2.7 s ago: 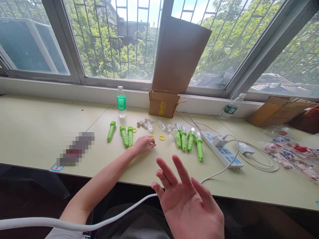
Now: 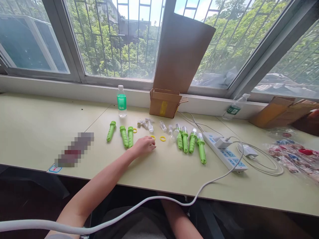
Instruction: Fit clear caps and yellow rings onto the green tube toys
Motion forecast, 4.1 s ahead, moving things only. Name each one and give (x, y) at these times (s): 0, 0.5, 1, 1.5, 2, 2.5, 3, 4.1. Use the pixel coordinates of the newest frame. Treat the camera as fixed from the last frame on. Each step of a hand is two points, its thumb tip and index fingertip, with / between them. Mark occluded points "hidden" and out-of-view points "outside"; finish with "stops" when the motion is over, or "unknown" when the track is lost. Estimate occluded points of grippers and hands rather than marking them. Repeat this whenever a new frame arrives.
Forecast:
green tube toy: (131, 137) (131, 137) (131, 137) (131, 137) (132, 133) (141, 128) (153, 131) (161, 133)
left hand: (155, 147)/(154, 147) (155, 147)/(155, 147) (155, 145)/(155, 142) (147, 141)/(146, 138) (146, 140)/(144, 139) (152, 137)/(152, 136) (157, 143)/(163, 138) (151, 143)/(150, 141)

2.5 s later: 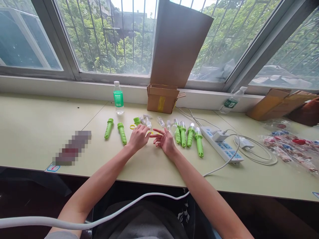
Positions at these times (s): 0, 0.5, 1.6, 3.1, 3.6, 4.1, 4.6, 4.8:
green tube toy: (138, 124) (150, 126) (158, 129) (153, 133) stops
yellow ring: (151, 133) hidden (149, 135) (144, 126) (145, 127) (148, 129) stops
left hand: (150, 133)/(150, 132) (155, 139)/(161, 133) (149, 139)/(148, 137) (147, 128)/(146, 125) (147, 129)/(147, 126) (150, 131)/(148, 128) (152, 132)/(150, 130) (153, 133)/(150, 130)
right hand: (164, 127)/(153, 130) (151, 140)/(150, 133) (160, 136)/(159, 131) (159, 141)/(155, 133) (159, 141)/(154, 133) (157, 140)/(155, 129) stops

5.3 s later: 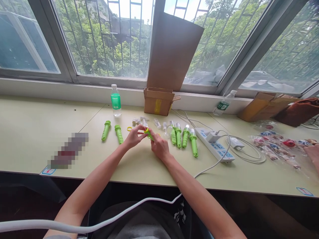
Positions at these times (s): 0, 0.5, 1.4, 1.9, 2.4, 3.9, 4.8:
right hand: (153, 141)/(150, 129) (152, 140)/(152, 128) (151, 140)/(151, 129) (148, 140)/(150, 132) (149, 139)/(149, 132) (149, 140)/(148, 136) (149, 139)/(149, 138)

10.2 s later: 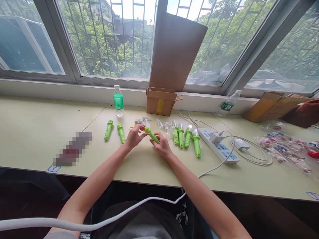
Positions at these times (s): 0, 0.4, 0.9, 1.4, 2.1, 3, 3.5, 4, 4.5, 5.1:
right hand: (150, 141)/(151, 137) (152, 139)/(151, 137) (151, 141)/(152, 137) (152, 140)/(152, 136) (153, 138)/(151, 141) (151, 139)/(151, 143) (150, 140)/(151, 139) (152, 139)/(152, 143) stops

